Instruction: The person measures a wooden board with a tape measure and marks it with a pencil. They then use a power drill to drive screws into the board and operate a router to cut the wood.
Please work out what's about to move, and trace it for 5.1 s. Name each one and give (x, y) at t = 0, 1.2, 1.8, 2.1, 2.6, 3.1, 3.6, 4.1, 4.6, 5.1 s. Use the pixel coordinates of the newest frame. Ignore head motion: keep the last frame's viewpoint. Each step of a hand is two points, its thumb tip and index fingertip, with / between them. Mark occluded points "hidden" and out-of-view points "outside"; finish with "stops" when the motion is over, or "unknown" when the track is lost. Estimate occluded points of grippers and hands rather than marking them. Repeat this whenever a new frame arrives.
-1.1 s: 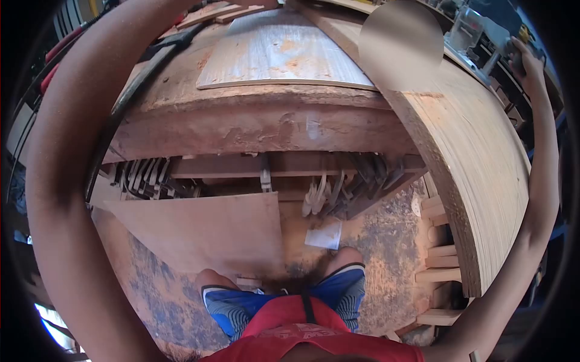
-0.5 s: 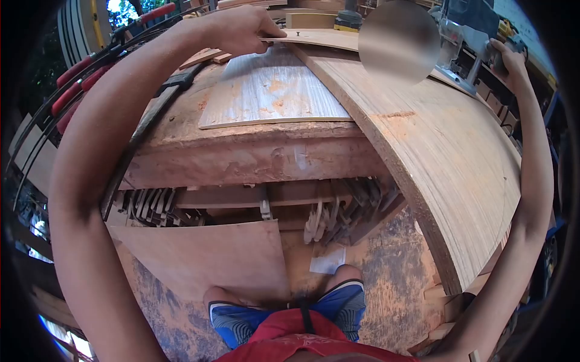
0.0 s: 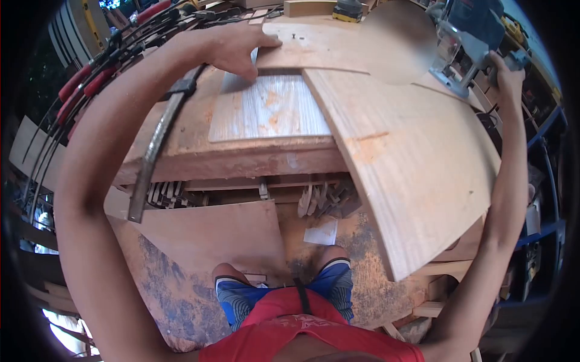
cordless drill: (348, 9) (348, 9) outside outside outside outside outside outside (348, 0) (346, 6)
blue plunge router: (469, 41) outside stops
thin plywood router jig: (340, 50) (365, 57) (348, 43) (352, 41) (342, 50) (338, 48) (340, 51) (343, 44) (345, 46) (346, 48)
left hand: (248, 67)/(273, 42) (280, 25)/(257, 36) (278, 23)/(257, 34) (277, 23)/(256, 27) (275, 29)/(255, 26) (274, 28)/(255, 27) (274, 30)/(256, 29) (274, 28)/(255, 29) (275, 30)/(254, 31) (278, 32)/(255, 33)

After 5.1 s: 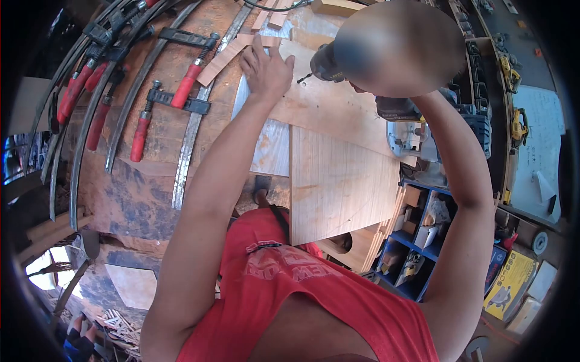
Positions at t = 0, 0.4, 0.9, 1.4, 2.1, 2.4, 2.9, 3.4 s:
cordless drill: (361, 74) (356, 72) (389, 17) outside outside stops
blue plunge router: (469, 134) (469, 134) (469, 134) (469, 134) (469, 134) (469, 134) (461, 167) (455, 172)
thin plywood router jig: (333, 109) (334, 110) (341, 100) (328, 95) (353, 105) (340, 107) (351, 111) (350, 116)
thick wooden board: (341, 186) (341, 186) (341, 186) (341, 186) (341, 186) (341, 184) (328, 181) (324, 184)
left hand: (292, 59)/(272, 44) (292, 59)/(274, 43) (292, 58)/(274, 44) (290, 61)/(273, 46) (292, 59)/(274, 47) (293, 58)/(276, 44) (298, 84)/(287, 64) (298, 86)/(294, 65)
right hand: (361, 87)/(352, 75) (360, 84)/(347, 72) (379, 13)/(376, 5) outside (355, 40)/(378, 32) (395, 190)/(401, 187) (392, 199)/(393, 200) (383, 211)/(385, 212)

